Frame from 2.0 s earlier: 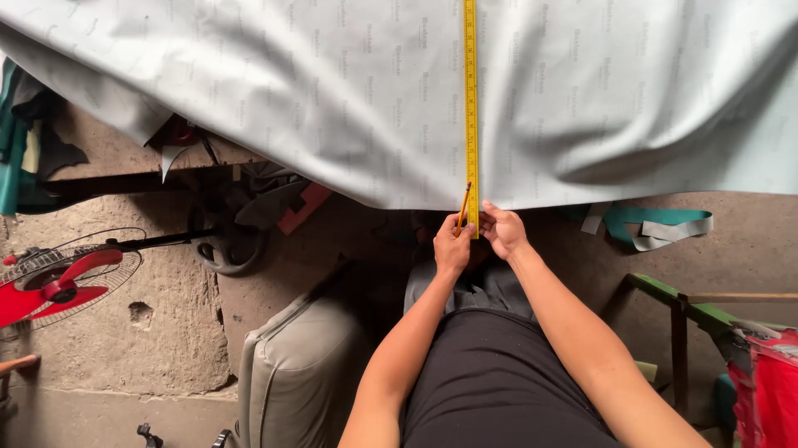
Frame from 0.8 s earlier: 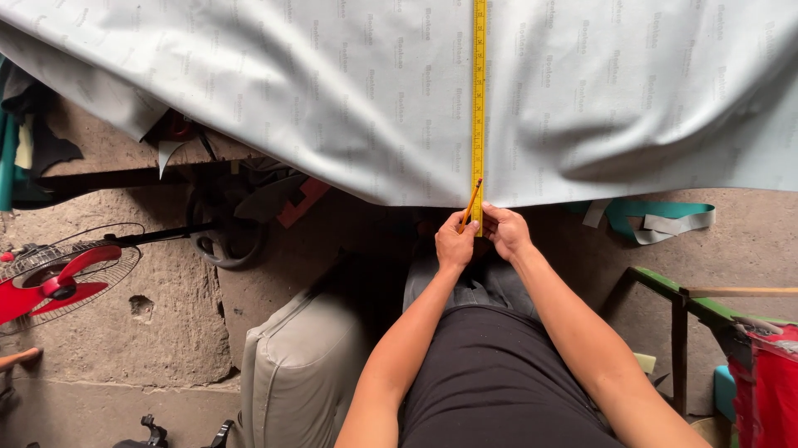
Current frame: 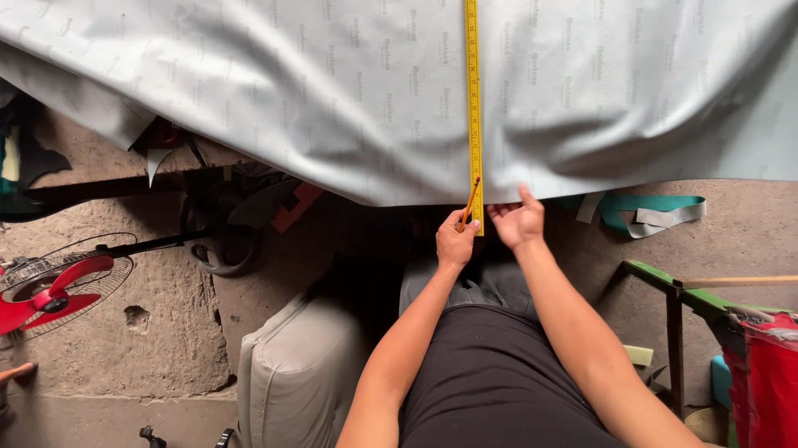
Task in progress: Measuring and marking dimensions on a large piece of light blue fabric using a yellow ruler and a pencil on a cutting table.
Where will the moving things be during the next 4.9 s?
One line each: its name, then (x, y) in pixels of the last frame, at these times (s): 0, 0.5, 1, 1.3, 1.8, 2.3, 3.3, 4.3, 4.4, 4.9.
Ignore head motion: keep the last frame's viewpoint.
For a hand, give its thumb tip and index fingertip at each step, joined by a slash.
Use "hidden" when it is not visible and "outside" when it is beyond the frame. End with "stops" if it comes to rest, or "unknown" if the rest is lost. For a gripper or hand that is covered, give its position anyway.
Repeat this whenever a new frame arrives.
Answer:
yellow ruler: (474, 106) (516, 87) (545, 85) (548, 93) (554, 105) (554, 108) (556, 108) (562, 36) (555, 56) (561, 81)
pencil: (470, 203) (502, 191) (526, 183) (535, 189) (544, 194) (547, 193) (542, 192) (570, 82) stops
large light blue fabric: (424, 87) (452, 69) (464, 76) (462, 82) (461, 92) (460, 93) (462, 97) (466, 31) (464, 60) (466, 87)
left hand: (477, 222)/(472, 210) (505, 213)/(502, 203) (534, 208)/(527, 197) (544, 211)/(537, 208) (557, 214)/(546, 199) (556, 213)/(549, 203) (558, 212)/(549, 205) (555, 95)/(555, 73) stops
right hand: (520, 182)/(508, 186) (547, 179)/(535, 184) (564, 185)/(556, 187) (551, 188)/(555, 198) (558, 190)/(555, 203) (561, 190)/(555, 202) (553, 193)/(553, 203) (551, 197)/(557, 209) (551, 201)/(559, 212) (568, 187)/(564, 203)

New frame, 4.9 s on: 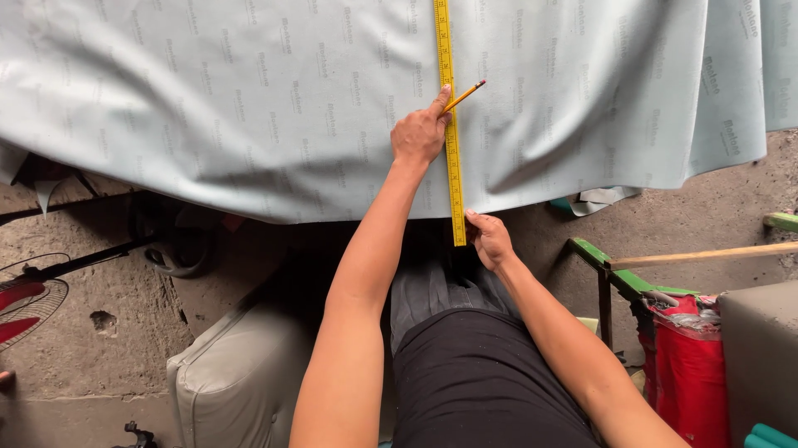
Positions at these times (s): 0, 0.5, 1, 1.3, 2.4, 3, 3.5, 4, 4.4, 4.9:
yellow ruler: (449, 97) (449, 101) (449, 103) (448, 103) (443, 59) (448, 23) (439, 7) outside outside outside
pencil: (461, 98) (462, 100) (463, 101) (464, 101) (461, 99) (464, 108) (399, 127) outside outside outside
large light blue fabric: (380, 90) (384, 99) (382, 102) (382, 99) outside stops
left hand: (448, 114)/(449, 88) (449, 115)/(448, 90) (450, 115)/(448, 89) (449, 116)/(449, 90) (447, 115)/(448, 90) (453, 127)/(455, 94) (390, 139)/(378, 146) outside outside outside
right hand: (464, 206)/(461, 222) (468, 212)/(459, 219) (458, 223)/(458, 222) (458, 223)/(458, 222) (507, 125)/(513, 121) outside outside outside outside outside

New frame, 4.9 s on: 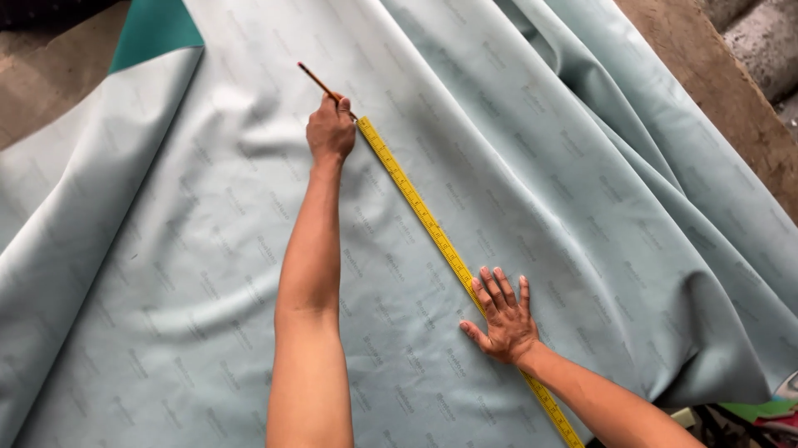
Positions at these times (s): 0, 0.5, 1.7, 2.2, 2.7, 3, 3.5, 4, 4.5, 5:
yellow ruler: (466, 279) (461, 270) hidden hidden (519, 370) outside (459, 406) (399, 395) (400, 432) outside
pencil: (327, 91) (333, 89) hidden hidden outside (38, 340) outside outside outside outside
large light blue fabric: (380, 230) (380, 230) (380, 230) (380, 230) (380, 230) (274, 299) (235, 351) (234, 362) (319, 399) (362, 381)

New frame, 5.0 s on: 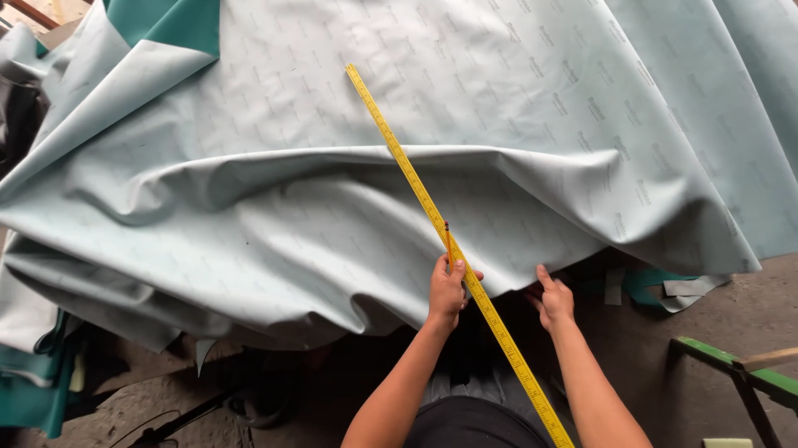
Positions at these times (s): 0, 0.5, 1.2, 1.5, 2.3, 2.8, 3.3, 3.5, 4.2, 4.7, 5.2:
yellow ruler: (449, 243) (448, 281) (423, 240) (497, 215) (472, 205) (488, 244) (491, 249) (491, 244) (497, 235) stops
pencil: (449, 246) (452, 297) (426, 240) (503, 226) (464, 214) (490, 330) (528, 303) (529, 295) (533, 286) stops
large light blue fabric: (399, 156) (400, 167) (435, 156) (431, 156) (441, 188) (440, 226) (435, 231) (436, 228) (431, 221) (421, 226) (411, 222)
left hand: (458, 261)/(461, 256) (466, 312)/(463, 296) (435, 255)/(418, 244) (501, 244)/(487, 228) (478, 228)/(471, 228) (500, 347)/(493, 337) (533, 329)/(515, 299) (537, 320)/(514, 284) (544, 313)/(520, 275) stops
right hand: (542, 264)/(547, 283) (527, 341)/(527, 349) (564, 329)/(555, 329) (564, 327)/(570, 346) (562, 336)/(557, 332) (559, 335)/(550, 334) (566, 335)/(563, 343) (568, 336)/(566, 343) (574, 342)/(568, 344) (559, 356)/(564, 342) (556, 353)/(563, 343)

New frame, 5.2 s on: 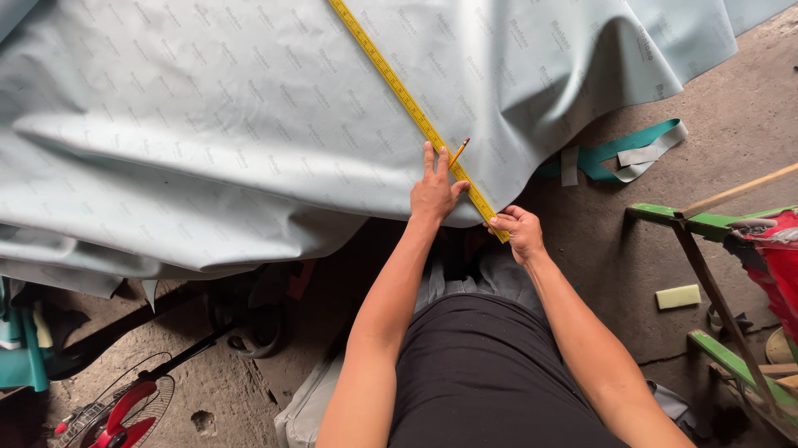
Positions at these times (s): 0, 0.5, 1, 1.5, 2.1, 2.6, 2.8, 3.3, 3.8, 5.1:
yellow ruler: (414, 112) (407, 103) (404, 98) (415, 111) (411, 104) (398, 84) (394, 76) (390, 71) (382, 58) outside
pencil: (458, 156) (457, 151) (452, 142) (441, 136) (447, 132) (446, 121) (448, 117) (443, 108) (448, 112) outside
large light blue fabric: (324, 112) (322, 102) (328, 98) (338, 112) (332, 106) (338, 84) (347, 79) (351, 73) (339, 61) (339, 61)
left hand: (470, 184)/(445, 150) (469, 184)/(444, 152) (452, 165)/(437, 142) (453, 166)/(425, 131) (453, 168)/(426, 128) (432, 136)/(425, 124) (431, 130)/(424, 119) (432, 132)/(423, 120) (435, 132)/(426, 117) outside
right hand: (488, 221)/(495, 210) (487, 220)/(495, 210) (489, 220)/(496, 209) (487, 221)/(495, 208) (487, 220)/(495, 207) (489, 221)/(496, 207) (491, 221)/(498, 208) (493, 220)/(505, 210) (452, 30)/(466, 6) outside

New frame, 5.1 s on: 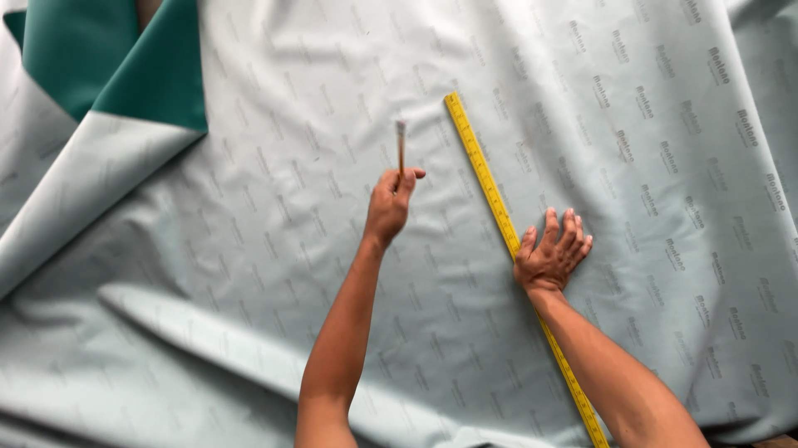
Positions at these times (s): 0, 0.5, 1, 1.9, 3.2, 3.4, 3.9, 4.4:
yellow ruler: (519, 255) (520, 257) (520, 255) (528, 271) (557, 365) (564, 361) (534, 384) (676, 312)
pencil: (401, 152) (417, 75) (423, 63) (425, 71) (564, 354) (580, 354) (549, 372) (699, 307)
large light blue fabric: (424, 224) (424, 224) (424, 224) (424, 224) (471, 235) (505, 234) (466, 234) (484, 208)
left hand: (408, 171)/(421, 178) (429, 64)/(440, 85) (439, 60)/(444, 84) (436, 73)/(442, 83) (582, 381)/(544, 354) (588, 382)/(553, 349) (560, 395)/(517, 373) (698, 342)/(662, 302)
right hand: (531, 230)/(551, 212) (534, 232)/(553, 215) (535, 231)/(554, 214) (533, 232)/(553, 213) (784, 441)/(762, 418) outside outside outside

